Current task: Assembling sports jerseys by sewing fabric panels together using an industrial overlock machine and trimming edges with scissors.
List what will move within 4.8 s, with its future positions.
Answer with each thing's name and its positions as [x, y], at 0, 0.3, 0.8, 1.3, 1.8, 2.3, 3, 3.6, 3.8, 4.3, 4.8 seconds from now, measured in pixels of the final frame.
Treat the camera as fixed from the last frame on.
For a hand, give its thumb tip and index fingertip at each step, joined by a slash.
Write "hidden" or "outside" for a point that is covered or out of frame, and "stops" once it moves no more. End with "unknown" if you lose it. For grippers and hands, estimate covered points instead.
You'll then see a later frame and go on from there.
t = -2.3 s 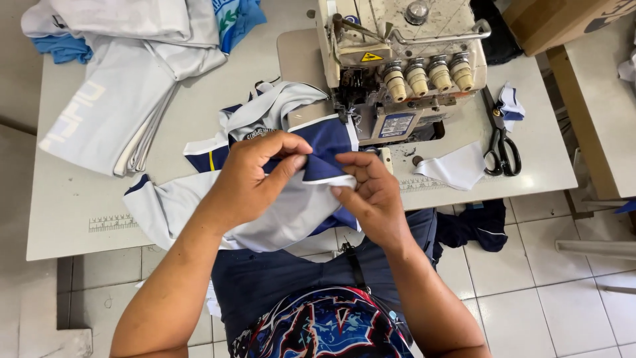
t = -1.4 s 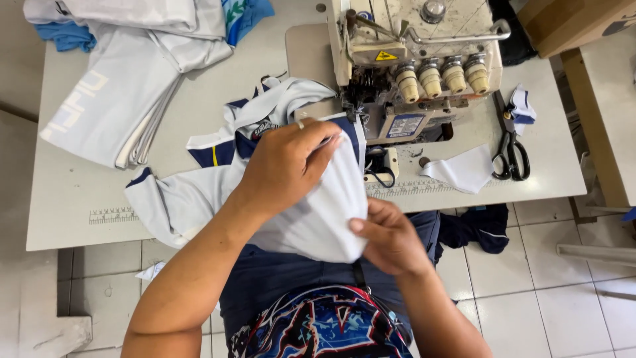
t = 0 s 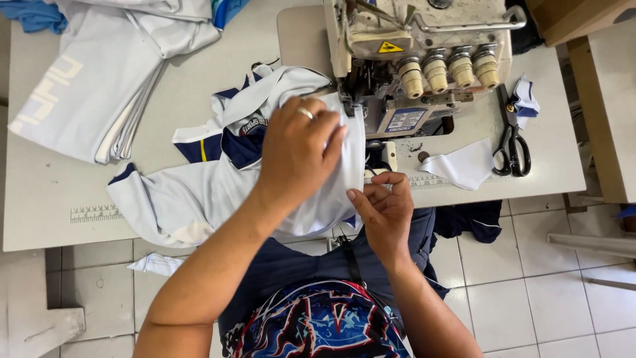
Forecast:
grey and navy jersey with sleeves: [243, 179] [240, 177] [271, 160] [266, 159] [250, 181] [217, 180] [209, 180] [199, 190] [191, 189] [190, 186] [185, 188]
black scissors: [510, 137] [510, 137] [510, 137] [514, 136] [420, 242] [329, 223] [310, 243] [307, 233] [273, 228] [263, 204] [261, 249]
left hand: [344, 127]/[336, 121] [346, 132]/[328, 93] [325, 112]/[328, 34] [308, 97]/[287, 22] [288, 106]/[270, 112] [185, 183]/[209, 171] [175, 174]/[161, 135] [168, 209]/[169, 203] [173, 229]/[180, 220] [185, 239]/[198, 231] [183, 242]/[197, 233]
right hand: [354, 193]/[373, 185] [353, 173]/[380, 161] [371, 181]/[375, 167] [518, 169]/[537, 170] [476, 295]/[455, 293] [376, 252]/[354, 259] [350, 273]/[346, 276] [346, 263]/[338, 274] [305, 250]/[302, 267] [282, 230]/[293, 245] [295, 277]/[305, 278]

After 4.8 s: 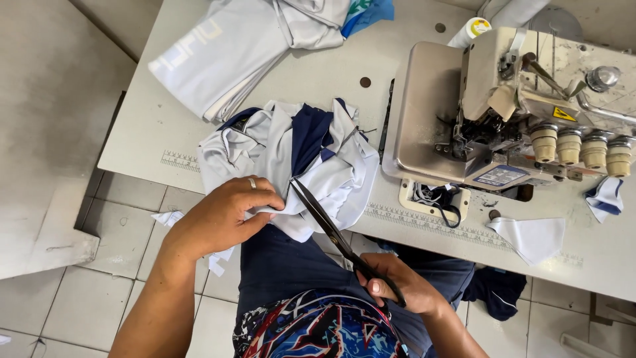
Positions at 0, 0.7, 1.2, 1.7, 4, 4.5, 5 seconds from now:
grey and navy jersey with sleeves: [290, 167] [293, 167] [291, 176] [295, 180] hidden hidden hidden
black scissors: [343, 247] [350, 236] [391, 252] [365, 206] [592, 223] stops
grey and navy jersey body with red lettering: [219, 62] [219, 62] [219, 62] [219, 62] [227, 56] [271, 75] [273, 135]
left hand: [272, 214]/[285, 211] [278, 232]/[283, 211] [348, 124]/[355, 131] [363, 120]/[359, 128] [178, 34]/[184, 42] outside [169, 43]/[139, 33]
right hand: [372, 285]/[365, 288] [375, 278]/[373, 281] [416, 300]/[398, 300] [404, 235]/[370, 255] [569, 311]/[566, 256] [281, 26]/outside unknown

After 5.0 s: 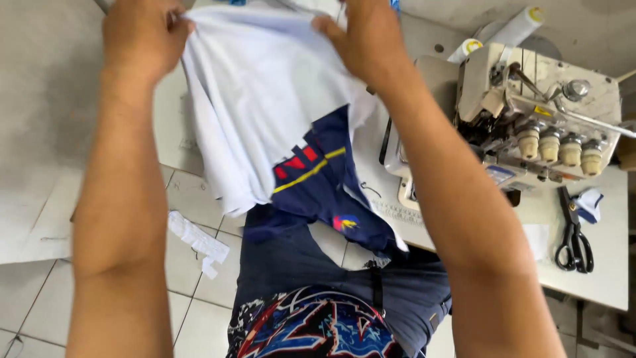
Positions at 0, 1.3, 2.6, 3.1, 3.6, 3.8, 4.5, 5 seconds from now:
small white fabric panel with navy tip: [588, 205] [588, 205] [588, 205] [584, 183] [581, 184] [582, 181] [615, 181] outside
left hand: [202, 37]/[179, 25] [436, 143]/[424, 138] [407, 178]/[399, 171] [404, 188]/[398, 182] [417, 201]/[410, 197] [413, 206]/[406, 203] [418, 220]/[409, 214] [426, 235]/[418, 228]

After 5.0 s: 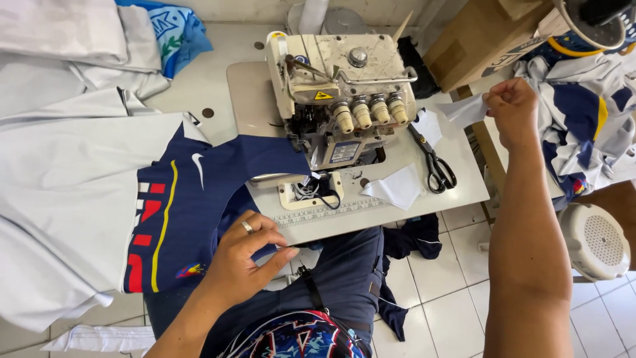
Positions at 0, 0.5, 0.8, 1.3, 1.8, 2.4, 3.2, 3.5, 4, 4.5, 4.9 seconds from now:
grey and navy jersey body with red lettering: [134, 194] [134, 194] [134, 194] [134, 194] [134, 194] [134, 194] [120, 200] stops
small white fabric panel with navy tip: [464, 109] [445, 129] [445, 129] [459, 122] [465, 124] [313, 232] [286, 169] [284, 175] [285, 171] [290, 167] [289, 161]
left hand: [294, 253]/[286, 248] [286, 262]/[278, 259] [288, 264]/[280, 260] [292, 264]/[281, 262] [304, 265]/[294, 262] [319, 229]/[316, 226] [276, 148]/[277, 150] [273, 153]/[274, 160] [274, 147]/[273, 156] [284, 153]/[282, 141] [288, 166]/[287, 156]
right hand: [487, 96]/[493, 94] [461, 110]/[468, 99] [469, 114]/[467, 99] [482, 107]/[478, 84] [498, 107]/[488, 82] [330, 219]/[314, 189] [303, 184]/[301, 188] [302, 191]/[301, 193] [303, 185]/[304, 189] [306, 179]/[309, 185] [315, 180]/[319, 186]

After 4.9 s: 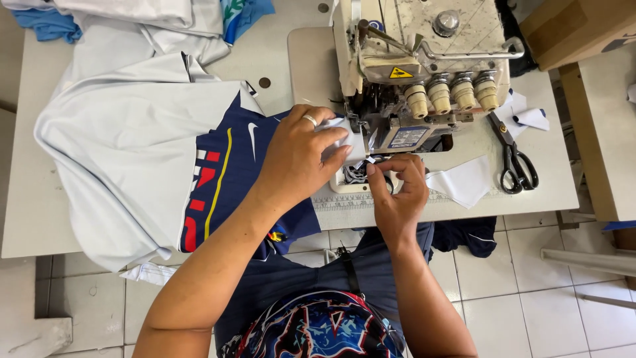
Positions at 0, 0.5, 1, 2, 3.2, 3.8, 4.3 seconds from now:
grey and navy jersey body with red lettering: [181, 161] [184, 156] [182, 154] [184, 160] [206, 160] [213, 162] [213, 162]
small white fabric panel with navy tip: [346, 139] [343, 134] [335, 112] [315, 90] stops
left hand: [345, 146]/[345, 134] [343, 127]/[340, 113] [346, 108]/[343, 87] [255, 226]/[253, 209] [334, 124]/[323, 115] [350, 200]/[341, 181] [433, 231]/[428, 167]
right hand: [372, 164]/[376, 171] [377, 177]/[383, 185] [331, 248]/[338, 252] [310, 287]/[312, 290] [414, 206]/[414, 204] [496, 163]/[497, 168] [459, 191]/[462, 193]

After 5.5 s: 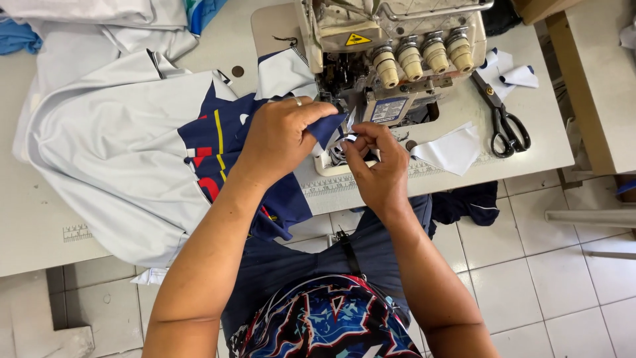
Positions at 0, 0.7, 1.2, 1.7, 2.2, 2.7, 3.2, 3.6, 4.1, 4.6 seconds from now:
grey and navy jersey body with red lettering: [174, 159] [172, 162] [172, 160] [171, 160] [171, 159] [163, 158] [172, 159] [180, 153] [201, 160] [238, 118]
small white fabric panel with navy tip: [326, 129] [323, 127] [317, 126] [321, 125] [318, 116] [298, 79] [281, 87] [252, 92] [220, 85] [280, 40]
left hand: [317, 112]/[334, 112] [320, 108]/[335, 108] [302, 106]/[311, 96] [309, 103]/[307, 85] [318, 114]/[312, 100] [315, 92]/[289, 62] [269, 171]/[247, 143] [126, 194]/[116, 185] [117, 52]/[107, 50] outside
right hand: [345, 142]/[354, 131] [342, 140]/[337, 128] [340, 140]/[329, 137] [342, 136]/[335, 133] [327, 136]/[334, 117] [338, 161]/[344, 142] [312, 190]/[314, 175] [284, 216]/[279, 202] [236, 196]/[248, 152] [232, 170]/[259, 168]

